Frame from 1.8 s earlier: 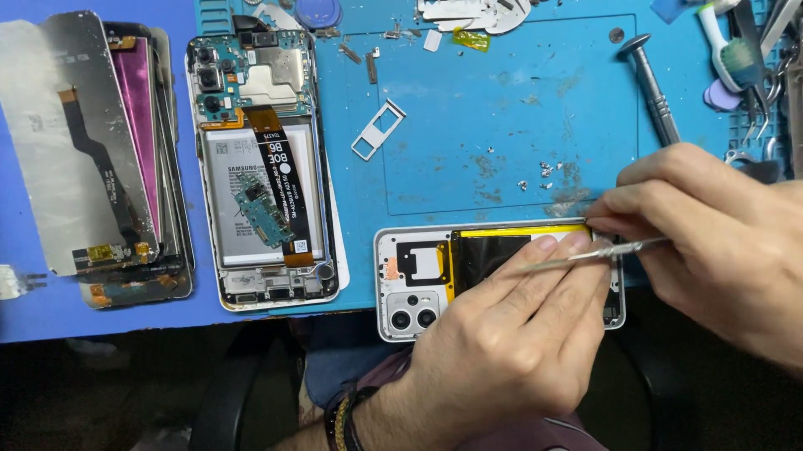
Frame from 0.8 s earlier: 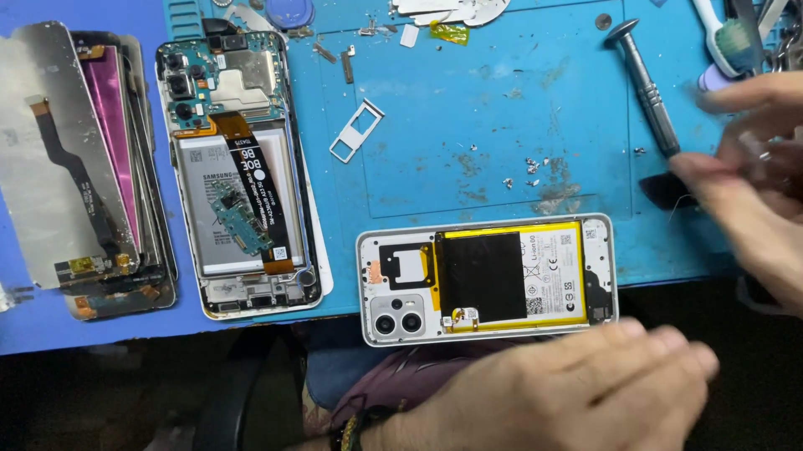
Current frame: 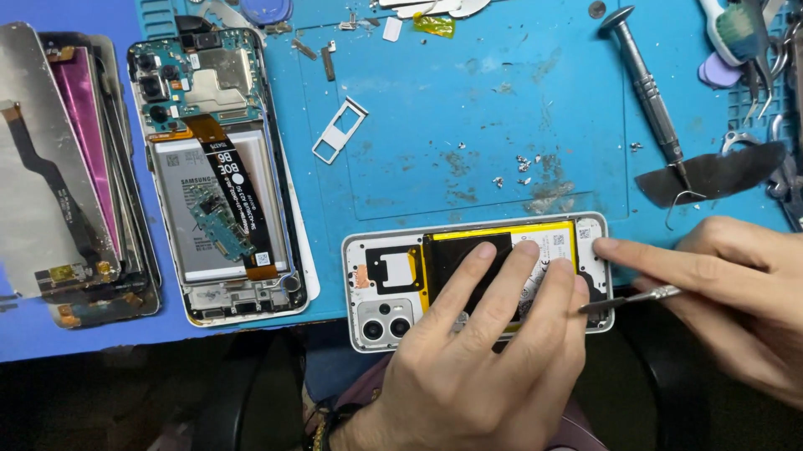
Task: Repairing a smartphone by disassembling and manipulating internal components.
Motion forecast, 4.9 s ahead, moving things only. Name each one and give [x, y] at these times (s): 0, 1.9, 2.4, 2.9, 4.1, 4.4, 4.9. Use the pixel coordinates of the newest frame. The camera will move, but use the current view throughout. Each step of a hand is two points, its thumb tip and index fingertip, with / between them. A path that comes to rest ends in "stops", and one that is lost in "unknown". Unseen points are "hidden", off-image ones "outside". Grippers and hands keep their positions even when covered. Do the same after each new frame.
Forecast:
metal spatula pry tool: [665, 292] [695, 138] stops
black tweezers: [760, 44] [760, 44] [760, 44] outside [648, 229] [654, 231] [661, 254]
opened white smartphone with yellow-edged battery: [478, 282] [483, 302] [563, 416] [531, 326] [503, 287] stops
left hand: [572, 299]/[580, 289] [635, 346]/[655, 333] [650, 403]/[663, 389] [616, 367]/[629, 356] [595, 296]/[609, 285] stops
right hand: [653, 291]/[608, 251] outside [756, 301]/[754, 256] outside [696, 278]/[726, 259] [687, 275]/[710, 268] [674, 272]/[683, 275]

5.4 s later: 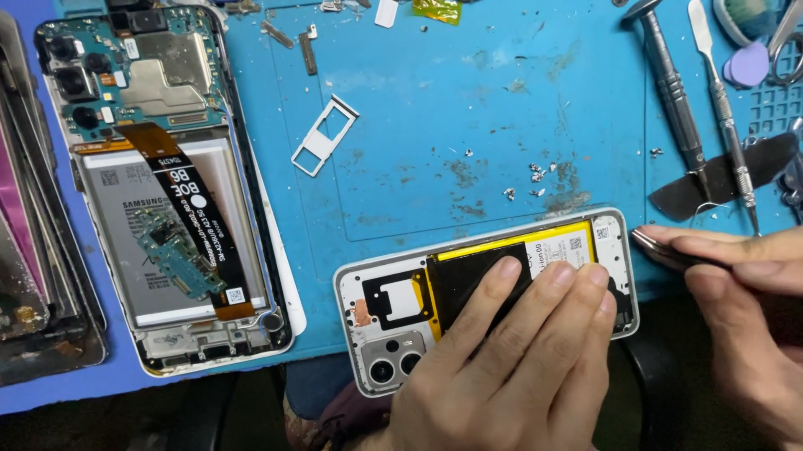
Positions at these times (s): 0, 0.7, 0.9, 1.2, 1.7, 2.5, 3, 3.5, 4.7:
black tweezers: [713, 266] [689, 280] [688, 279] [698, 281] [708, 250] [708, 255] [708, 235] [711, 263] [703, 284]
left hand: [595, 317]/[608, 300] [593, 313]/[604, 297] [592, 311]/[603, 296] [595, 313]/[609, 302] [598, 316]/[608, 303] [598, 311]/[608, 302] [599, 317]/[608, 306] [602, 335]/[615, 299] [615, 360]/[612, 294]
right hand: [700, 275]/[686, 251] [667, 299]/[697, 288] [670, 296]/[680, 304] [693, 294]/[679, 258] [728, 248]/[699, 245] [690, 255]/[660, 243] [708, 230]/[730, 205] [688, 257]/[651, 247] [676, 303]/[727, 286]

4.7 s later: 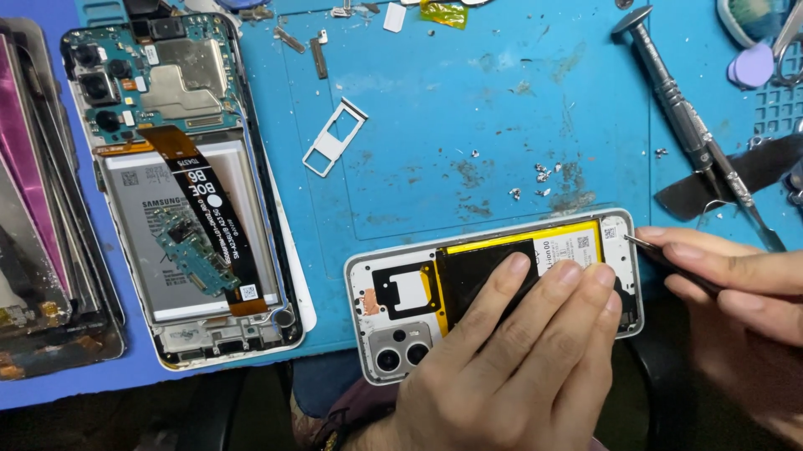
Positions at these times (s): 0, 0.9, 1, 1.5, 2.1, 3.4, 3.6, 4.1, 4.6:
black tweezers: [706, 286] [778, 423] outside [784, 317] [725, 296] [708, 284] [714, 290] [729, 258] [741, 232]
opened white smartphone with yellow-edged battery: [494, 297] [498, 297] [498, 297] [498, 297] [505, 293] stops
left hand: [617, 362]/[615, 296] [632, 373]/[655, 381] [634, 413]/[640, 407] [606, 405]/[612, 385] [597, 305]/[613, 294] [600, 304]/[611, 291] [595, 308]/[613, 291] [599, 319]/[618, 299] [597, 315]/[614, 305]
right hand: [685, 306]/[736, 289] [713, 410]/[759, 371] [728, 439]/[774, 399] [683, 260]/[749, 260] [687, 263]/[728, 270] [670, 251]/[717, 264] [681, 261]/[694, 261] [699, 237]/[694, 229] [696, 223]/[710, 218]

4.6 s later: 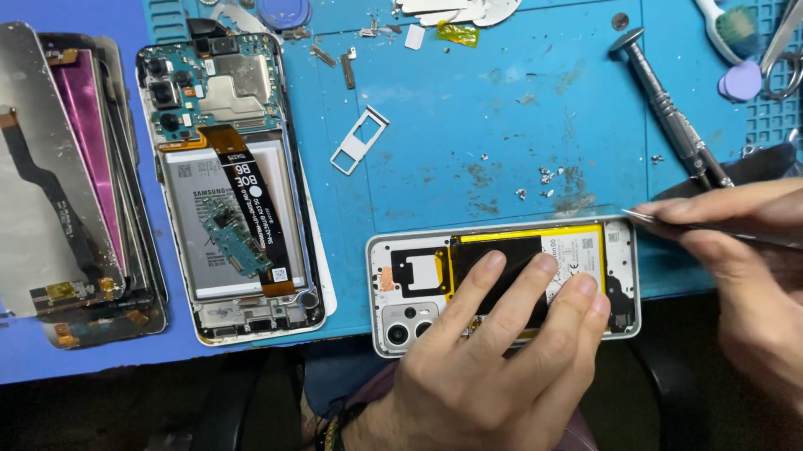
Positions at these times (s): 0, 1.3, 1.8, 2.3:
metal spatula pry tool: [706, 160] [706, 160] [741, 166] [772, 276]
black tweezers: [718, 232] [752, 77] [768, 78] [768, 78]
left hand: [587, 312]/[602, 302] [576, 346]/[597, 335] [580, 344]/[598, 326] [579, 341]/[599, 328]
right hand: [687, 230]/[701, 225] [757, 137]/[742, 122] [743, 203]/[761, 167] [765, 245]/[747, 225]

